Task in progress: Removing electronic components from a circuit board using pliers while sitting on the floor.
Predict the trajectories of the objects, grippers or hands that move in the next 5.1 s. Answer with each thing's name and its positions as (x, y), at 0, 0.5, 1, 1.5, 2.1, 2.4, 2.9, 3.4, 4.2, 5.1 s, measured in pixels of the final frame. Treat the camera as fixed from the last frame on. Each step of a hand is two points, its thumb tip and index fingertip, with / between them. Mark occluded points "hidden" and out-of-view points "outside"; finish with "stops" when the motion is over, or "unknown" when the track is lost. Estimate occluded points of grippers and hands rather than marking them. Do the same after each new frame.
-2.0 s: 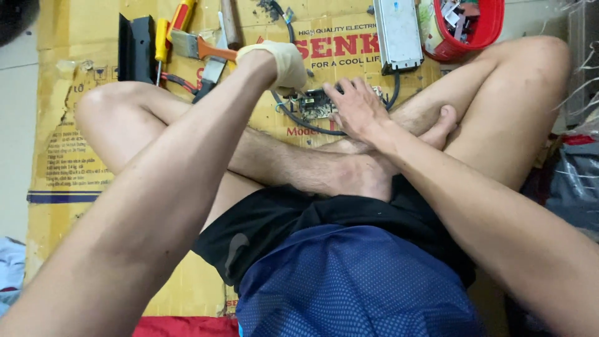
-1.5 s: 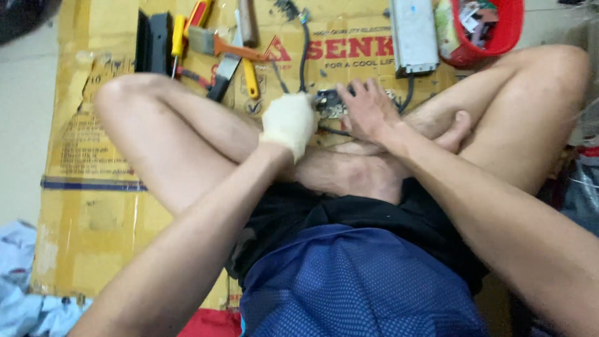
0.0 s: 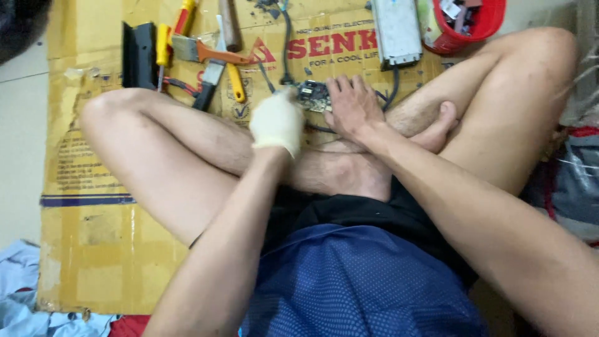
wooden-handled chisel: (296, 95) (298, 97) (296, 97) (313, 109) (300, 97) hidden hidden hidden (290, 92) hidden
left hand: (293, 103)/(298, 95) (296, 102)/(301, 99) (292, 104)/(301, 97) (310, 112)/(314, 123) (288, 93)/(292, 97) (280, 83)/(275, 90) (305, 65)/(295, 74) (295, 107)/(301, 108) (284, 95)/(289, 95) (299, 87)/(298, 90)

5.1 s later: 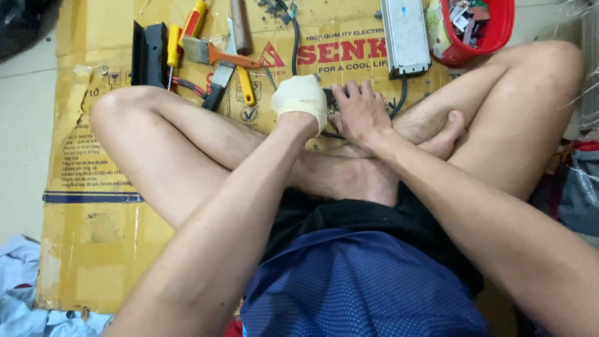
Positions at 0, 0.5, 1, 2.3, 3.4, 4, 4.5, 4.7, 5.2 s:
circuit board: (337, 101) (337, 101) (337, 101) (323, 106) (333, 101) (336, 102) (333, 100) (330, 99) (335, 104)
wooden-handled chisel: hidden hidden (304, 98) (294, 99) (295, 93) (291, 96) (288, 99) (287, 98) (231, 92)
left hand: (311, 92)/(310, 94) (326, 110)/(326, 112) (310, 106)/(310, 101) (289, 100)/(299, 109) (288, 97)/(280, 107) (313, 92)/(305, 96) (277, 104)/(285, 100) (282, 108)/(286, 102) (223, 82)/(217, 87)
right hand: (336, 117)/(337, 91) (346, 98)/(340, 93) (332, 119)/(340, 92) (310, 101)/(316, 85) (334, 109)/(335, 87) (331, 110)/(338, 88) (331, 105)/(334, 84) (330, 105)/(337, 87) (335, 95)/(346, 88)

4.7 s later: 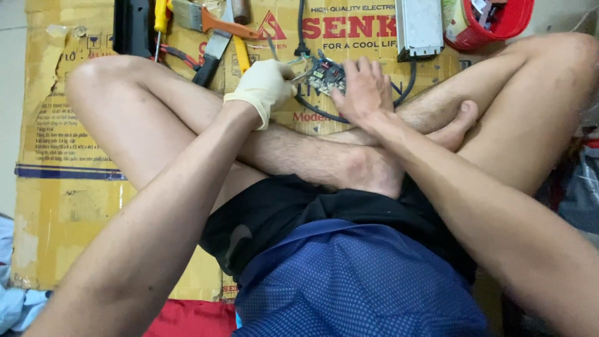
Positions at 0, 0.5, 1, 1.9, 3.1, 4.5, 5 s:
circuit board: (339, 82) (344, 87) (344, 83) (364, 74) (363, 72) (356, 75) (355, 75)
wooden-handled chisel: (296, 78) (231, 68) (247, 73) stops
red and black pliers: (180, 55) (180, 55) (215, 57) (271, 59) (333, 68) (334, 66) (316, 65)
left hand: (288, 89)/(292, 82) (225, 56)/(218, 62) (212, 30)/(217, 35) (274, 93)/(278, 81) (308, 85)/(308, 66) (340, 81)/(318, 89) (314, 86)/(313, 93)
right hand: (338, 89)/(346, 69) (344, 79)/(356, 72) (353, 77)/(357, 74) (361, 68)/(372, 62) (358, 68)/(367, 57) (344, 77)/(362, 59) (350, 64)/(346, 61)

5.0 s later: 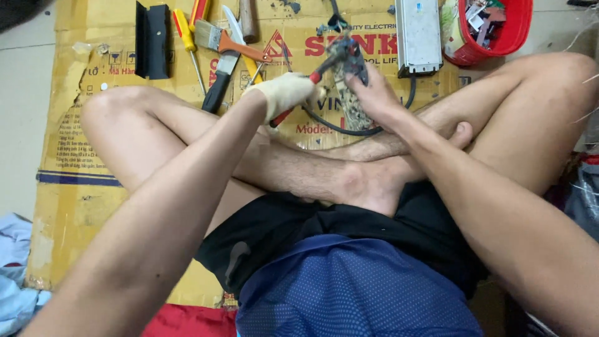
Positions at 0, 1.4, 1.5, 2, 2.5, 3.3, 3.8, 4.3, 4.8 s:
wooden-handled chisel: (253, 80) hidden hidden (260, 67) (257, 61) (251, 51) (246, 70) (246, 70) (241, 71)
red and black pliers: (315, 77) (281, 65) (280, 65) (280, 65) (287, 68) (286, 72) (287, 62) (286, 64) (285, 71)
small dark electronic component: hidden (373, 75) (374, 74) (382, 72) (372, 81) (368, 72) (377, 63) (381, 65) (336, 103)
left hand: (313, 97)/(313, 104) (276, 53)/(273, 63) (264, 56)/(262, 55) (255, 82)/(252, 92) (281, 74)/(270, 74) (275, 62)/(249, 60) (299, 98)/(259, 48) (311, 102)/(266, 58) (279, 75)/(275, 80)
right hand: (348, 75)/(345, 72) (364, 76)/(368, 82) (367, 76)/(367, 81) (375, 72)/(376, 67) (356, 80)/(366, 92) (374, 72)/(371, 67) (387, 60)/(379, 65) (389, 58)/(376, 68) (335, 92)/(347, 114)

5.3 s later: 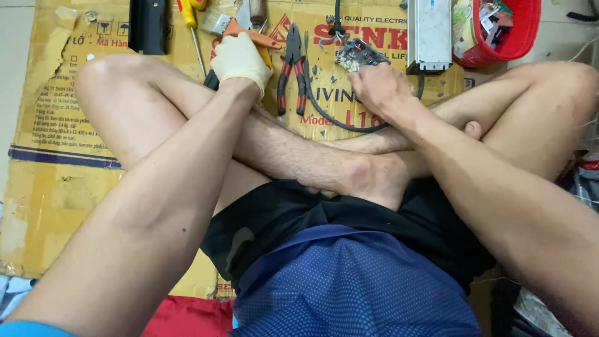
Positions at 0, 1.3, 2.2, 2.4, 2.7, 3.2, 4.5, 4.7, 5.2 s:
wooden-handled chisel: (239, 56) (335, 96) (336, 90) (336, 95) (335, 92) (340, 93) hidden hidden hidden
left hand: (260, 68)/(243, 46) (327, 108)/(335, 101) (329, 99)/(335, 87) (328, 110)/(336, 96) (328, 104)/(335, 95) (338, 106)/(342, 105) (350, 110)/(350, 113) (335, 106)/(337, 111) (337, 104)/(338, 109)
right hand: (357, 71)/(369, 93) (343, 99)/(346, 92) (346, 98)/(348, 89) (343, 97)/(352, 81) (343, 96)/(351, 89) (343, 99)/(349, 91) (349, 85)/(345, 89) (342, 98)/(350, 90) (342, 95)/(350, 90)

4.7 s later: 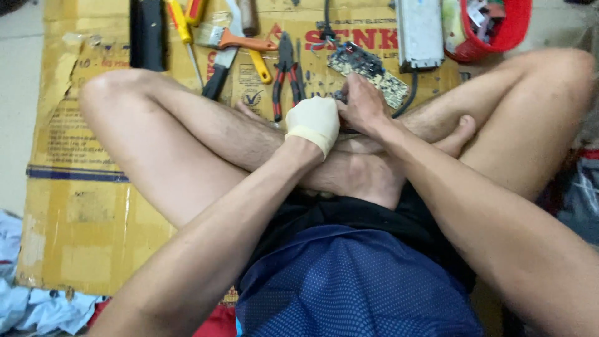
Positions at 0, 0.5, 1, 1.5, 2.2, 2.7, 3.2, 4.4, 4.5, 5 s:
wooden-handled chisel: hidden hidden hidden (322, 79) (322, 80) (320, 79) (314, 83) (327, 111) (327, 111) (341, 104)
left hand: (329, 113)/(332, 118) (330, 111)/(333, 116) (328, 109)/(329, 114) (333, 93)/(335, 86) (334, 89)/(333, 84) (322, 87)/(326, 84) (316, 94)/(315, 92) (325, 120)/(330, 111) (327, 121)/(332, 111) (336, 116)/(341, 114)

